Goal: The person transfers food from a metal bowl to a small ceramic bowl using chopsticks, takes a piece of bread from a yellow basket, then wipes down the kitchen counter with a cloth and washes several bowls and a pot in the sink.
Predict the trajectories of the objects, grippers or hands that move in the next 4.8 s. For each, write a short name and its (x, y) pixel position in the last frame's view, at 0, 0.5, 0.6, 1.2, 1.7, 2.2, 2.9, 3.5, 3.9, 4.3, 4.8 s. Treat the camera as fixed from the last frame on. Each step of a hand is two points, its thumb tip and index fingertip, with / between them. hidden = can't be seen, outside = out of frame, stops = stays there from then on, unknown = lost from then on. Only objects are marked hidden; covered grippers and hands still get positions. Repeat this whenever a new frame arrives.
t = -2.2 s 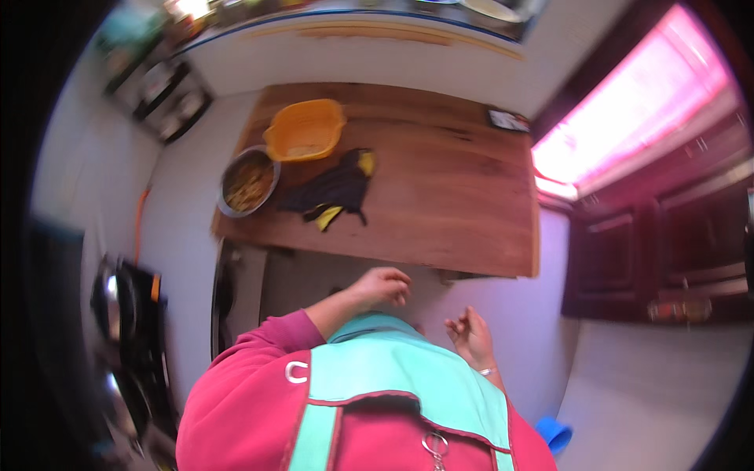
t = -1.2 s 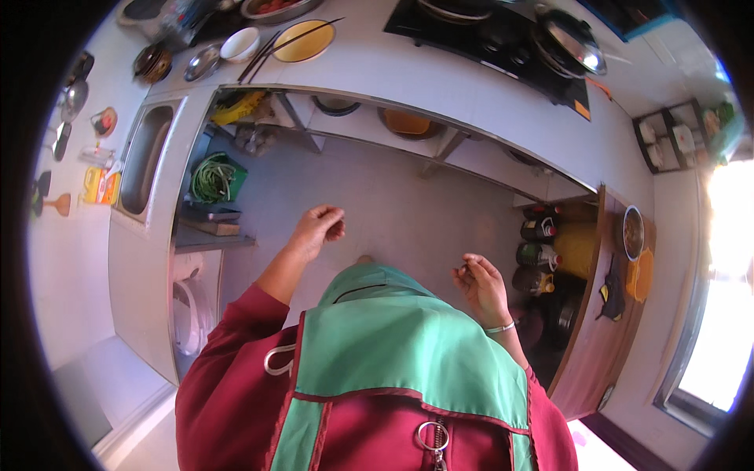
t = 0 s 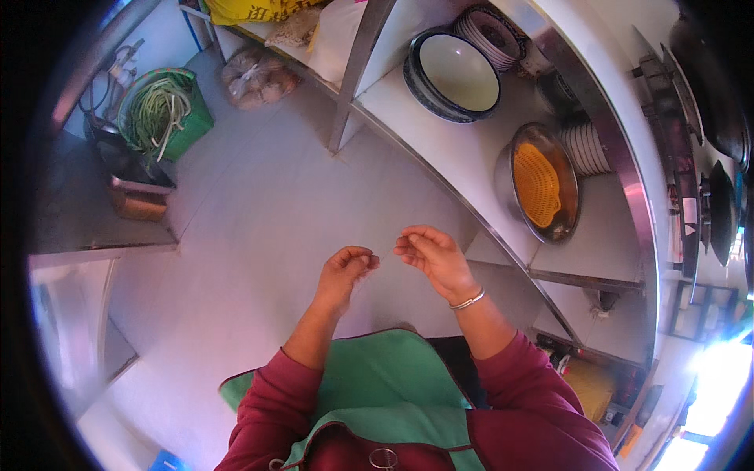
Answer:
blue and white ceramic bowl: (490, 33) (490, 33) (490, 33) (490, 33) (490, 33) (483, 33) (514, 148) (516, 363) (612, 470) outside outside
black and yellow cloth: (612, 455) (612, 455) (612, 455) (612, 455) (612, 455) (612, 455) (612, 455) (612, 455) (612, 455) (612, 455) (601, 465)
left hand: (364, 257)/(369, 254) (383, 222)/(390, 219) (387, 221)/(394, 220) (365, 195)/(375, 189) (363, 166)/(369, 161) (454, 72)/(459, 60) (472, 53)/(479, 34) (447, 334)/(449, 322) (615, 446)/(608, 439) (618, 441)/(616, 429) (594, 470)/(592, 463)
right hand: (415, 236)/(404, 233) (411, 229)/(402, 224) (410, 229)/(401, 224) (481, 141)/(474, 135) (493, 67)/(492, 64) (496, 60)/(498, 51) (508, 80)/(511, 71) (536, 424)/(545, 407) outside outside outside

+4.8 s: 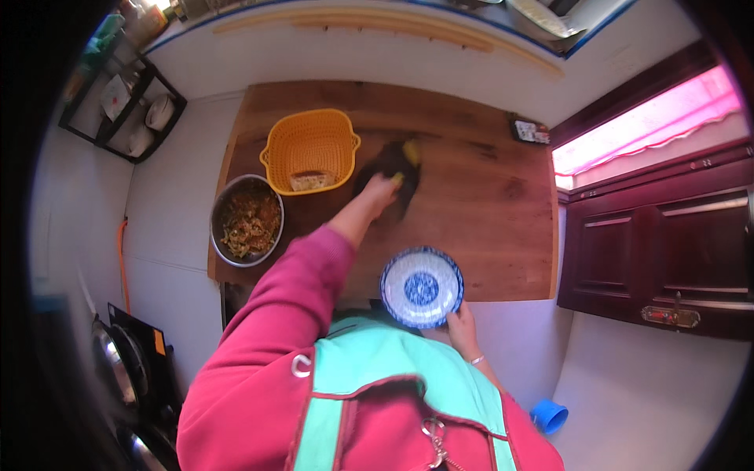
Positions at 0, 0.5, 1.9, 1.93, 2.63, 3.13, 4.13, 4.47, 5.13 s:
metal bowl: (247, 220) (247, 220) outside outside outside outside outside outside outside
blue and white ceramic bowl: (422, 287) (382, 241) hidden hidden hidden hidden hidden (387, 231) (387, 231)
black and yellow cloth: (395, 171) (442, 116) stops
stir-fried vegetables: (250, 225) (250, 225) outside outside outside outside outside outside outside
left hand: (404, 185)/(396, 180) (261, 277)/(268, 278) outside outside outside outside outside outside (292, 470)/(294, 467)
right hand: (450, 311)/(450, 297) (416, 259)/(416, 248) outside outside outside outside outside outside outside

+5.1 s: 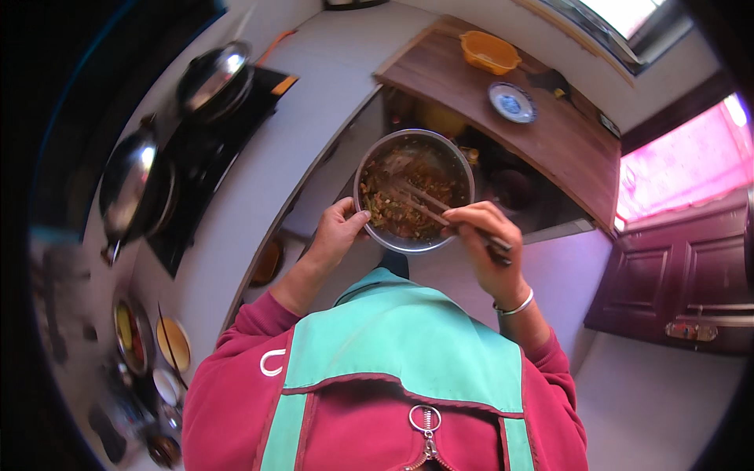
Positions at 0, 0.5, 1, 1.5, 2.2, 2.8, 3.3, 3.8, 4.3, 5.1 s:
metal bowl: (413, 191) (481, 92) (496, 68) (523, 76) (533, 81) (536, 80) (541, 79) (539, 76) (535, 71) (526, 65)
pair of dark chopsticks: (448, 215) (546, 77) (565, 78) (576, 81) (583, 87) (569, 83) (567, 77) (583, 86) (590, 85) (596, 59)
stir-fried vegetables: (409, 198) (487, 89) (508, 73) (530, 76) (542, 82) (544, 79) (552, 79) stops
left hand: (364, 213)/(367, 213) (447, 91)/(448, 94) (472, 64)/(472, 66) (505, 65)/(502, 61) (506, 73)/(508, 69) (508, 70)/(509, 67) (512, 67)/(512, 64) (511, 64)/(512, 61) (512, 57)/(512, 53) (509, 43)/(507, 41)
right hand: (452, 233)/(444, 221) (528, 113)/(523, 104) (543, 101)/(537, 94) (556, 88)/(555, 84) (560, 101)/(558, 97) (547, 101)/(546, 97) (547, 96)/(547, 92) (559, 102)/(559, 97) (565, 98)/(565, 95) (578, 68)/(576, 65)

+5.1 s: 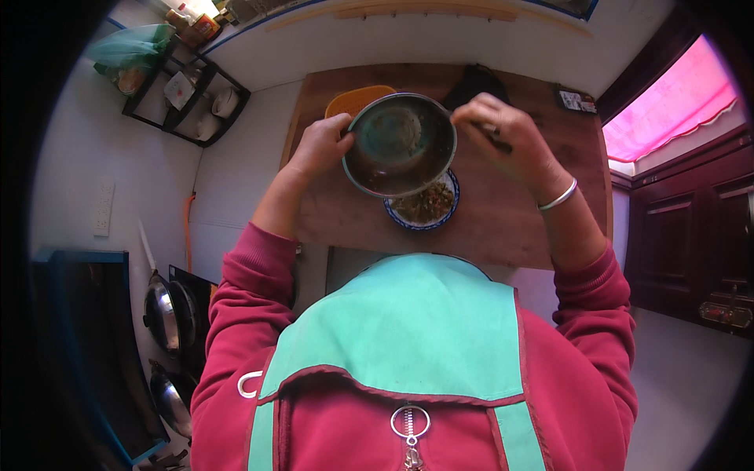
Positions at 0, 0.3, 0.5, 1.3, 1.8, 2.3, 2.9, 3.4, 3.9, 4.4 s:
metal bowl: (399, 145) (404, 135) (406, 133) (406, 137) (412, 138) (416, 139) (403, 139) (408, 138) (410, 138) (419, 137)
pair of dark chopsticks: (483, 130) (476, 152) (483, 131) (485, 147) (477, 163) (470, 156) (489, 159) (485, 169) (500, 161) (479, 172)
left hand: (354, 133)/(352, 126) (354, 130)/(352, 123) (356, 129)/(356, 121) (358, 133)/(360, 119) (365, 137)/(364, 128) (368, 138)/(368, 131) (358, 139)/(357, 132) (364, 137)/(361, 129) (368, 140)/(364, 135) (373, 150)/(372, 145)
right hand: (469, 131)/(462, 125) (480, 141)/(475, 142) (482, 134)/(475, 135) (469, 149)/(463, 144) (476, 155)/(470, 151) (462, 152)/(459, 155) (515, 149)/(507, 147) (506, 158)/(500, 156) (502, 156)/(494, 153) (515, 180)/(507, 176)

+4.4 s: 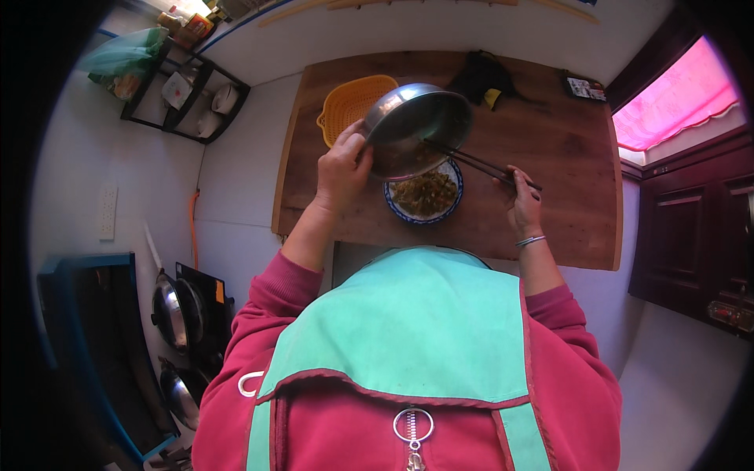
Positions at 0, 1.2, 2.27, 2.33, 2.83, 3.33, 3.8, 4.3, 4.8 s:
metal bowl: (415, 131) (413, 129) (312, 291) (303, 318) outside outside outside outside outside
pair of dark chopsticks: (481, 164) (469, 184) (302, 341) (291, 365) outside outside outside outside outside
left hand: (367, 146)/(366, 140) (364, 159)/(361, 158) (330, 309)/(331, 311) (325, 329)/(327, 331) (345, 446)/(347, 443) outside outside outside outside
right hand: (519, 172)/(510, 168) (484, 174)/(475, 174) (396, 247)/(384, 251) (377, 269)/(368, 272) (308, 416)/(313, 417) outside outside outside outside

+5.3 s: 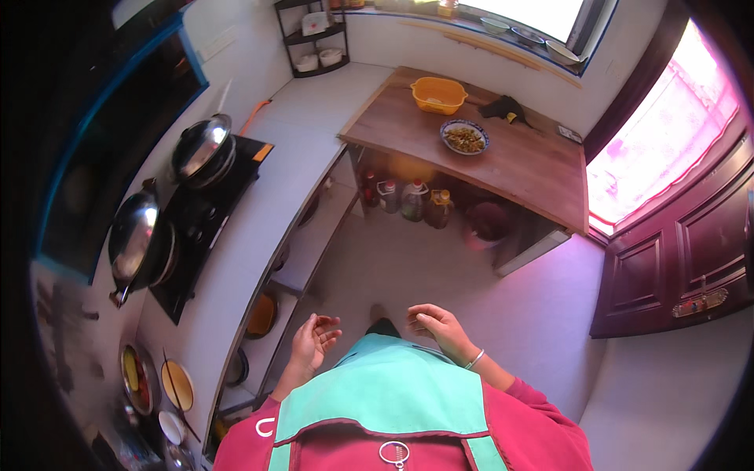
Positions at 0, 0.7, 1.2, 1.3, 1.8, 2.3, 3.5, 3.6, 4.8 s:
blue and white ceramic bowl: (464, 138) (464, 138) (464, 143) (463, 144) (461, 148) (461, 148) (461, 148) (461, 148) (443, 116)
yellow plastic basket: (438, 94) (438, 94) (438, 94) (438, 94) (438, 94) (440, 101) (429, 104) (428, 104) (403, 101)
piece of bread: (439, 102) (439, 102) (439, 102) (439, 102) (432, 102) (429, 113) (443, 86) (446, 84) (467, 123)
stir-fried vegetables: (464, 140) (464, 140) (463, 150) (461, 152) (459, 137) (459, 137) (459, 137) (459, 137) (442, 111)
left hand: (313, 315)/(328, 319) (394, 164)/(404, 170) (414, 133)/(418, 136) (415, 128)/(419, 131) (414, 113)/(413, 121) (419, 118)/(418, 125) (411, 116)/(414, 117) (409, 116)/(412, 117) (427, 123)/(421, 129)
right hand: (422, 314)/(412, 311) (483, 189)/(477, 188) (479, 171)/(475, 170) (483, 170)/(481, 170) (440, 104)/(446, 102) (427, 113)/(439, 120) (451, 87)/(454, 88) (456, 85)/(458, 87) (482, 126)/(477, 130)

